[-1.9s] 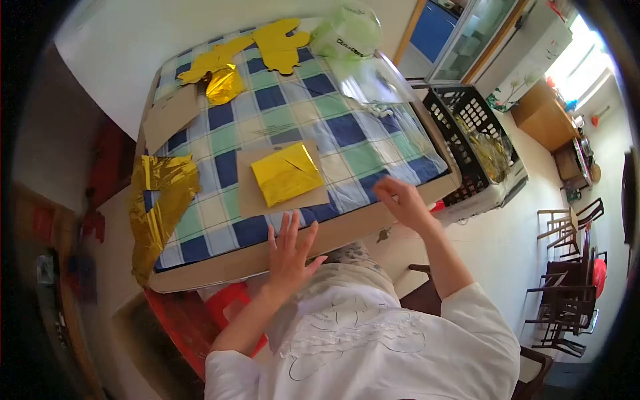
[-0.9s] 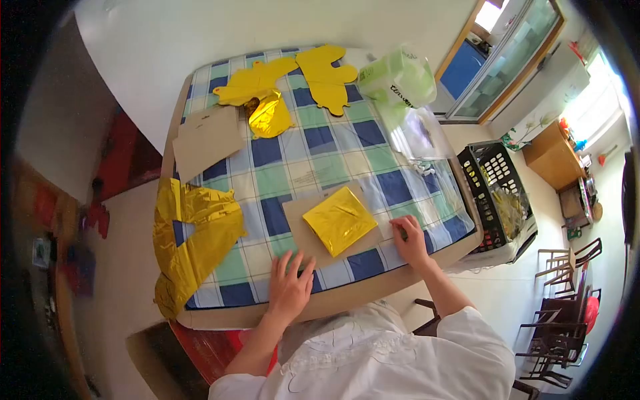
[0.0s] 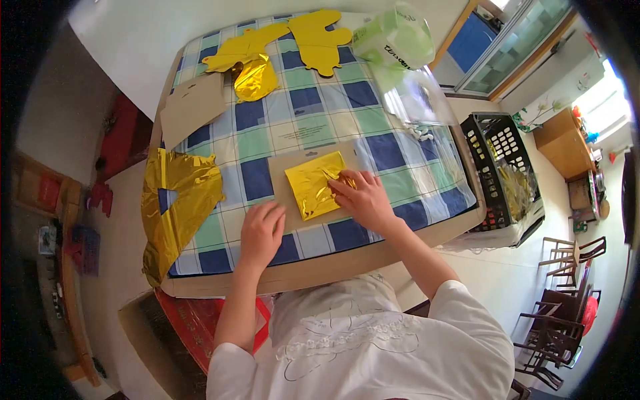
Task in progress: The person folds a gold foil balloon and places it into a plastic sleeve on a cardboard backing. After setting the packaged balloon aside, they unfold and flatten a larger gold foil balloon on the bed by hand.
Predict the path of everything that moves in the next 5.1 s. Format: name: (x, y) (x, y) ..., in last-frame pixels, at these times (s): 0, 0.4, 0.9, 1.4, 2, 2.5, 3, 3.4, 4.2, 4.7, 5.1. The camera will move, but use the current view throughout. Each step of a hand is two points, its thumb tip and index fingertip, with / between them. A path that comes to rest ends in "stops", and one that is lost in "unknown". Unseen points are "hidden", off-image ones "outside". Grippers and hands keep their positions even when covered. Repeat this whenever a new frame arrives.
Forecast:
left hand: (281, 219)/(283, 208) (294, 196)/(292, 177) (305, 196)/(303, 172) (309, 191)/(308, 163) (341, 195)/(346, 168) (342, 197)/(349, 172) (341, 196)/(342, 171) (341, 199)/(348, 175) (339, 195)/(346, 173) (281, 185)/(287, 167) (287, 173)/(289, 165)
right hand: (341, 198)/(333, 182) (320, 193)/(313, 176) (352, 175)/(345, 163) (367, 187)/(360, 179) (378, 207)/(360, 192) (378, 204)/(357, 196) (382, 202)/(362, 189) (374, 200)/(355, 191) (373, 213)/(353, 198) (324, 216)/(316, 189) (325, 220)/(316, 193)

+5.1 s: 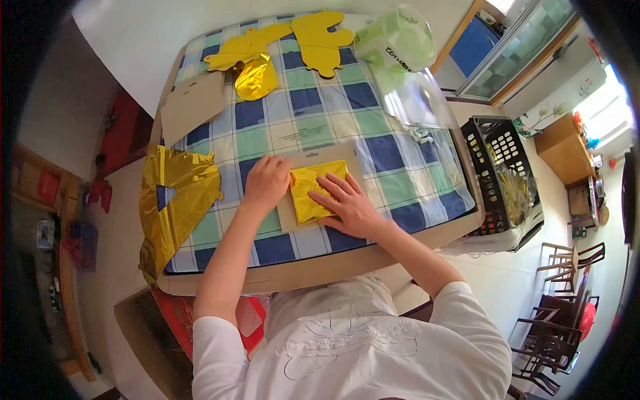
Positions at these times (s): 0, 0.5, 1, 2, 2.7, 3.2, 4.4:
folded gold foil balloon: (319, 191) (327, 175) (321, 170) (320, 172) (319, 163) stops
left hand: (285, 173)/(287, 165) (302, 182)/(303, 164) (334, 224)/(335, 209) (313, 198)/(328, 169) (316, 174)/(323, 162) (315, 170)/(317, 159) (314, 167)/(315, 156)
right hand: (322, 220)/(313, 193) (361, 220)/(361, 196) (367, 172)/(368, 162) (351, 160)/(353, 160) (372, 172)/(369, 166) (342, 201)/(333, 187) (433, 144)/(434, 141)

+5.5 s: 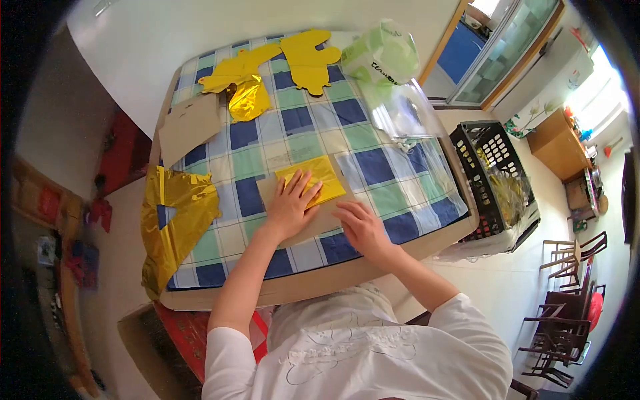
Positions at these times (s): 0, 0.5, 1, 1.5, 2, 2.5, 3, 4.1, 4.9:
folded gold foil balloon: (312, 183) (310, 185) (310, 184) (312, 182) (311, 173) (305, 166) (305, 177) (300, 192) (316, 205)
cardboard backing card: (307, 202) (306, 201) (304, 200) (306, 192) (303, 181) (297, 173) (297, 187) (291, 197) (311, 205)
clear plastic sleeve with printed warning: (302, 158) (302, 158) (302, 158) (302, 158) (304, 157) (303, 159) (299, 185) (291, 198) (311, 205)
left hand: (317, 207)/(318, 183) (319, 225)/(316, 194) (263, 212)/(255, 197) (265, 200)/(267, 191) (290, 181)/(294, 180) (304, 177)/(304, 172) (317, 223)/(326, 221) (324, 267)/(323, 250) (292, 240)/(280, 212)
right hand: (342, 228)/(333, 209) (343, 227)/(331, 206) (339, 225)/(331, 209) (341, 219)/(333, 211) (343, 206)/(332, 199) (333, 198)/(325, 192) (334, 210)/(329, 203) (331, 238)/(332, 230) (315, 207)/(305, 188)

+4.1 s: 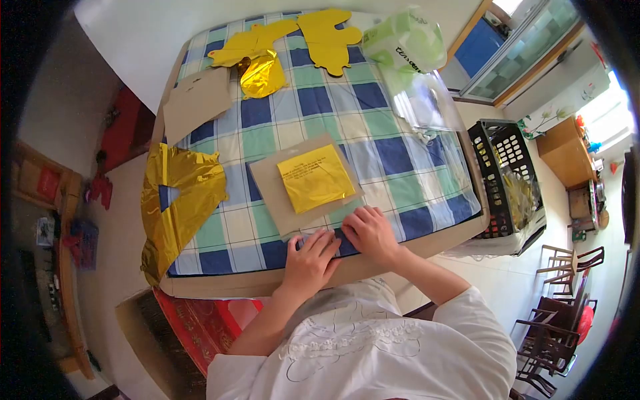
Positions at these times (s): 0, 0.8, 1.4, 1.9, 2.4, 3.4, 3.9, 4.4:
folded gold foil balloon: (316, 178) (332, 193) stops
cardboard backing card: (306, 183) (326, 193) stops
clear plastic sleeve with printed warning: (306, 184) (326, 193) stops
left hand: (337, 259)/(337, 241) (304, 229)/(293, 198) (324, 196)/(330, 179) (317, 188)/(322, 175) (328, 200)/(330, 180) (298, 177)/(304, 162) (312, 189)/(310, 169) (318, 193)/(314, 173)
right hand: (346, 228)/(347, 221) (330, 195)/(322, 174) (356, 243)/(349, 222) (329, 248)/(326, 221) (343, 248)/(344, 223) (337, 253)/(333, 227) (343, 246)/(340, 221) (336, 244)/(332, 221)

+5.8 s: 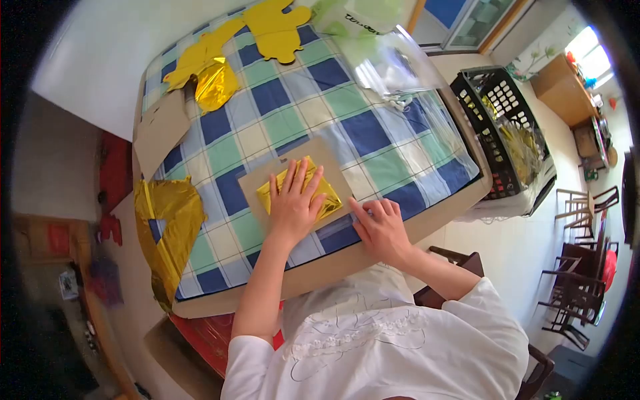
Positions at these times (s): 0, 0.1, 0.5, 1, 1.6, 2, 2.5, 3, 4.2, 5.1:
right hand: (357, 224)/(350, 206) (358, 225)/(349, 209) (359, 230)/(351, 217) (348, 220)/(340, 192) (349, 227)/(338, 196) (343, 229)/(338, 194) (353, 227)/(339, 202) (359, 227)/(346, 211) (365, 228)/(365, 221) (355, 193)/(353, 174)

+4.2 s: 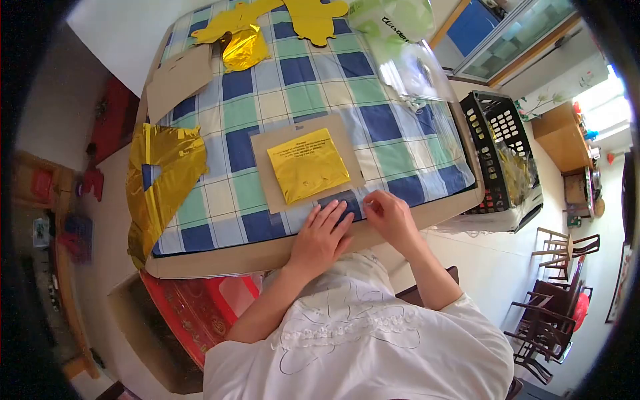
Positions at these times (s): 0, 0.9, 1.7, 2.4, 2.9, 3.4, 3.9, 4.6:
folded gold foil balloon: (308, 166) (308, 166) (303, 166) (297, 163) (297, 163) (302, 155) (321, 145) (309, 148)
cardboard backing card: (307, 163) (307, 163) (301, 164) (297, 161) (297, 161) (302, 148) (327, 133) (313, 138)
clear plastic sleeve with printed warning: (307, 163) (303, 164) (301, 164) (297, 161) (297, 161) (302, 148) (327, 133) (313, 138)
left hand: (349, 239)/(350, 215) (345, 236)/(349, 215) (352, 204)/(351, 198) (343, 245)/(342, 221) (334, 233)/(330, 211) (333, 236)/(329, 217) (358, 197)/(359, 188) (355, 192)/(355, 188)
right hand: (368, 207)/(369, 200) (363, 173)/(364, 156) (357, 183)/(359, 160) (349, 191)/(352, 168) (337, 193)/(338, 179) (316, 191)/(314, 180) (366, 180)/(371, 178) (362, 177)/(364, 164)

